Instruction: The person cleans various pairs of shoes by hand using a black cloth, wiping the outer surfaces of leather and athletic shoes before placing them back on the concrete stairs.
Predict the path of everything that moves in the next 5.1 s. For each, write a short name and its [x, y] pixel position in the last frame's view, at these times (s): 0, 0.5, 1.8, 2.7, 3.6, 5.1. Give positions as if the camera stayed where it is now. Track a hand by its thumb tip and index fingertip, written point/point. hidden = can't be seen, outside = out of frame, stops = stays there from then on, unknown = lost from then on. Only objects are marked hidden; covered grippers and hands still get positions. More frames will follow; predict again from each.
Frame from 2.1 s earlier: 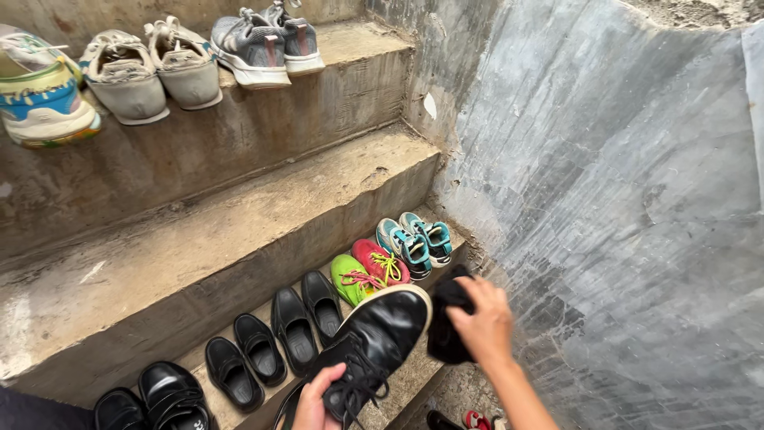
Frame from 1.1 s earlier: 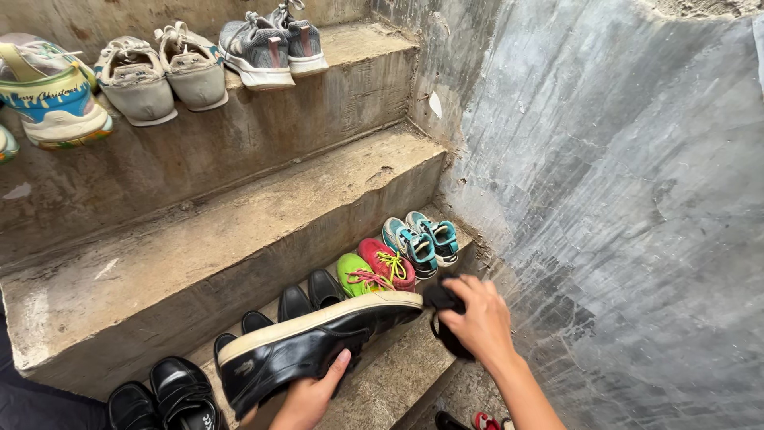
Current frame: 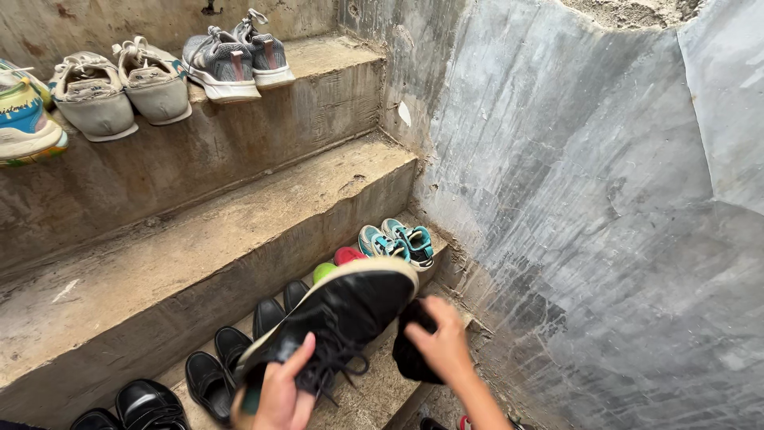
black leather sneaker with cream sole: [328, 325] [348, 330] [254, 299] [83, 338] [40, 334] [60, 317]
black cloth: [415, 342] [395, 271] [326, 357] [312, 364] hidden [364, 364]
left hand: [308, 338]/[315, 321] [317, 335]/[340, 326] [243, 320]/[252, 300] [60, 359]/[84, 333] [62, 311]/[43, 314] [157, 286]/[142, 283]
right hand: [412, 328]/[417, 301] [392, 291]/[395, 254] [335, 383]/[324, 343] [318, 368]/[309, 339] [298, 345]/[288, 321] [368, 343]/[372, 324]

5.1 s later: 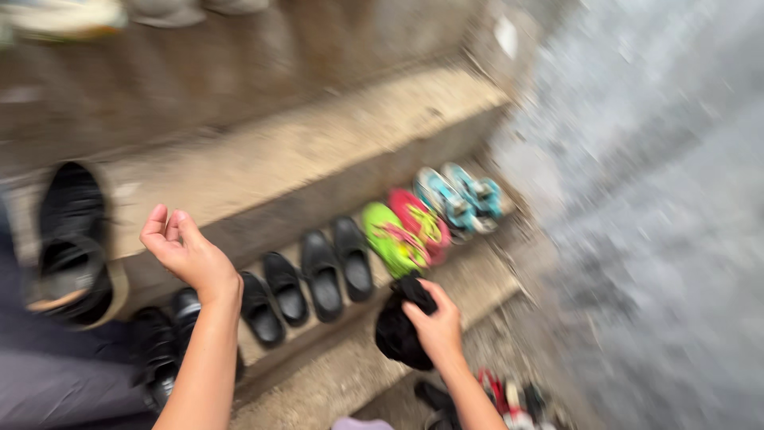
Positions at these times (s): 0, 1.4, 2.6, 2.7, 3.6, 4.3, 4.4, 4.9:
black leather sneaker with cream sole: hidden [505, 378] [467, 364] [459, 364] [456, 368] [476, 338] [479, 338] [528, 327]
black cloth: [401, 325] [479, 425] [501, 387] [500, 386] [500, 386] [492, 386] [493, 392] [579, 408]
left hand: [180, 217]/[164, 212] [448, 372]/[444, 364] [434, 365]/[438, 374] [424, 365]/[428, 373] [426, 377]/[415, 367] [444, 361]/[442, 359] [441, 353]/[441, 351] [476, 319]/[476, 304]
right hand: [408, 304]/[415, 283] [489, 416]/[496, 411] [501, 384]/[515, 379] [500, 383]/[513, 378] [497, 384]/[510, 378] [492, 386]/[509, 381] [499, 392]/[514, 389] [612, 414]/[605, 383]

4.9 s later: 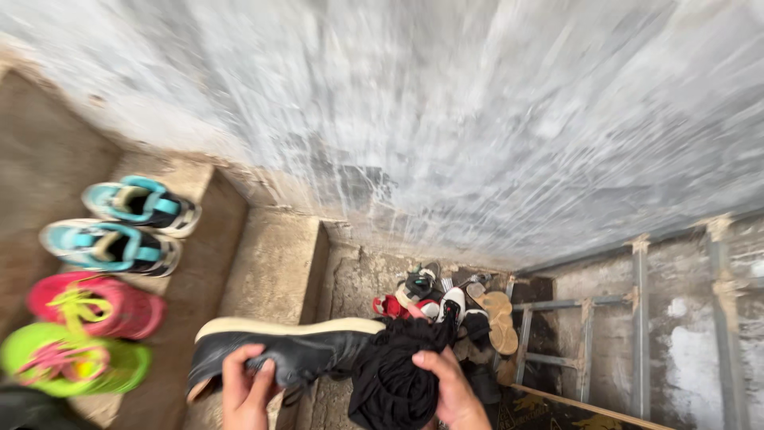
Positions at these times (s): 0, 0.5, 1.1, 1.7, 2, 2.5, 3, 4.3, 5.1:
black leather sneaker with cream sole: [292, 351] [215, 419] [168, 429] [251, 392] [259, 397] [246, 400] [277, 391] [293, 398] [298, 399]
black cloth: [396, 375] [387, 424] [349, 406] [404, 380] [425, 349] [295, 371] [484, 286] [401, 297] [404, 303]
left hand: [270, 367]/[259, 351] [180, 409]/[165, 396] [114, 425]/[103, 407] [138, 404]/[208, 371] [232, 379]/[299, 358] [261, 373]/[331, 345] [255, 380]/[319, 344] [249, 375]/[318, 340] [252, 375]/[314, 355]
right hand: [420, 356]/[412, 311] [402, 401]/[392, 313] [362, 368]/[355, 319] [443, 362]/[434, 271] [445, 319]/[444, 271] outside/[250, 378] [480, 261]/[514, 214] [399, 325]/[409, 249] [402, 303]/[414, 241]

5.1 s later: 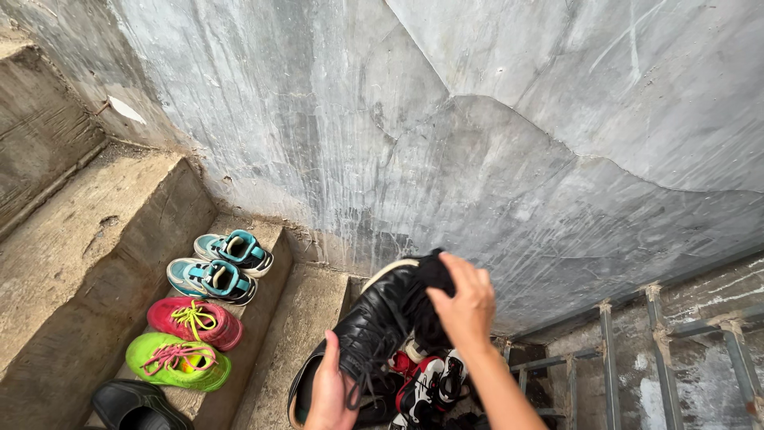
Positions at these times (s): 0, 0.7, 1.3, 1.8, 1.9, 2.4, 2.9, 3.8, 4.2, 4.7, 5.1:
black leather sneaker with cream sole: [364, 339] [361, 304] [346, 319] [352, 302] [349, 302] [353, 317] [351, 308] [341, 303] [357, 308] [370, 322] [360, 327]
black cloth: [430, 291] [347, 353] [408, 302] [348, 350] [365, 348] [376, 299] [389, 323] [399, 320] [415, 275] [414, 269] [453, 280]
left hand: [327, 332]/[363, 329] [317, 321]/[353, 319] [295, 322]/[344, 311] [282, 317]/[342, 318] [282, 320]/[341, 304] [338, 316]/[354, 308] [316, 313]/[343, 305] [303, 303]/[335, 297] [318, 306]/[353, 304] [349, 322]/[377, 321] [353, 333]/[358, 324]
right hand: [427, 293]/[439, 256] [349, 362]/[333, 325] [407, 303]/[408, 272] [363, 361]/[338, 331] [358, 364]/[348, 334] [378, 306]/[370, 267] [385, 331]/[377, 300] [393, 325]/[391, 295] [410, 282]/[416, 243] [409, 276]/[414, 241] [449, 266]/[464, 237]

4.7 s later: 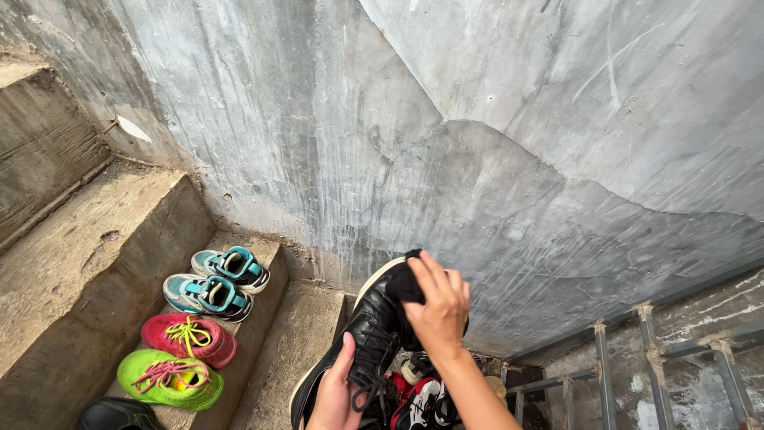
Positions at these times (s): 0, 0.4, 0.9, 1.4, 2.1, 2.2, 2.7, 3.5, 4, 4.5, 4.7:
black leather sneaker with cream sole: [368, 339] [357, 345] [336, 354] [336, 353] [342, 359] [340, 356] [357, 332] [352, 324] [326, 307] [346, 319] [337, 319]
black cloth: [411, 287] [449, 297] [364, 344] [445, 298] [413, 302] [421, 301] [396, 287] [382, 299] [344, 368] [368, 292] [353, 324]
left hand: [346, 339]/[375, 338] [351, 351]/[355, 341] [374, 361]/[370, 343] [369, 360]/[369, 350] [378, 364]/[378, 352] [373, 362]/[372, 348] [329, 327]/[357, 316] [325, 323]/[351, 302] [293, 309]/[329, 299] [302, 313]/[336, 300] [304, 315]/[329, 302]
right hand: [407, 294]/[411, 259] [445, 284]/[460, 255] [363, 356]/[352, 324] [435, 292]/[436, 263] [403, 294]/[403, 265] [412, 289]/[416, 259] [395, 297]/[395, 263] [376, 316]/[377, 280] [342, 379]/[336, 345] [364, 299]/[361, 264] [355, 331]/[343, 300]

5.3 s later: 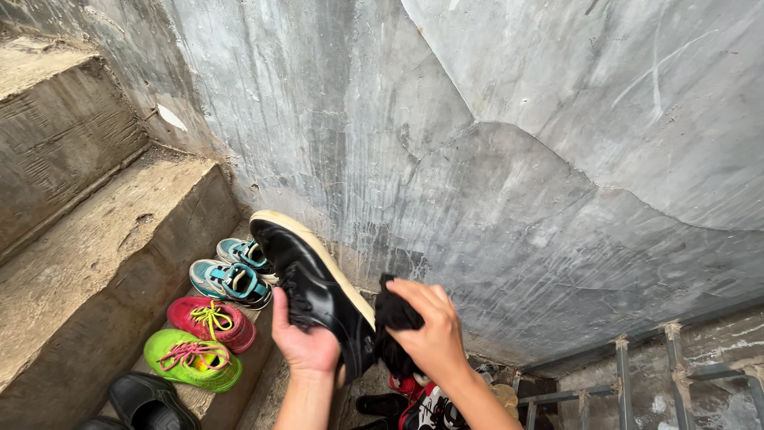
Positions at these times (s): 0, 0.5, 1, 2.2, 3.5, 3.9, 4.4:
black leather sneaker with cream sole: [315, 291] [307, 281] [331, 286] [317, 303] [355, 306] [356, 316] [333, 316]
black cloth: [395, 320] [365, 336] [408, 335] [376, 312] [391, 317] [383, 308] [384, 333]
left hand: [277, 291]/[297, 272] [306, 283]/[319, 273] [335, 285]/[344, 277] [344, 307]/[365, 307] [329, 300]/[353, 290] [327, 314]/[357, 303] [286, 314]/[314, 296]
right hand: [386, 324]/[387, 288] [366, 347]/[362, 311] [420, 307]/[419, 291] [370, 327]/[367, 289] [384, 332]/[386, 292] [372, 312]/[375, 277] [379, 340]/[381, 306]

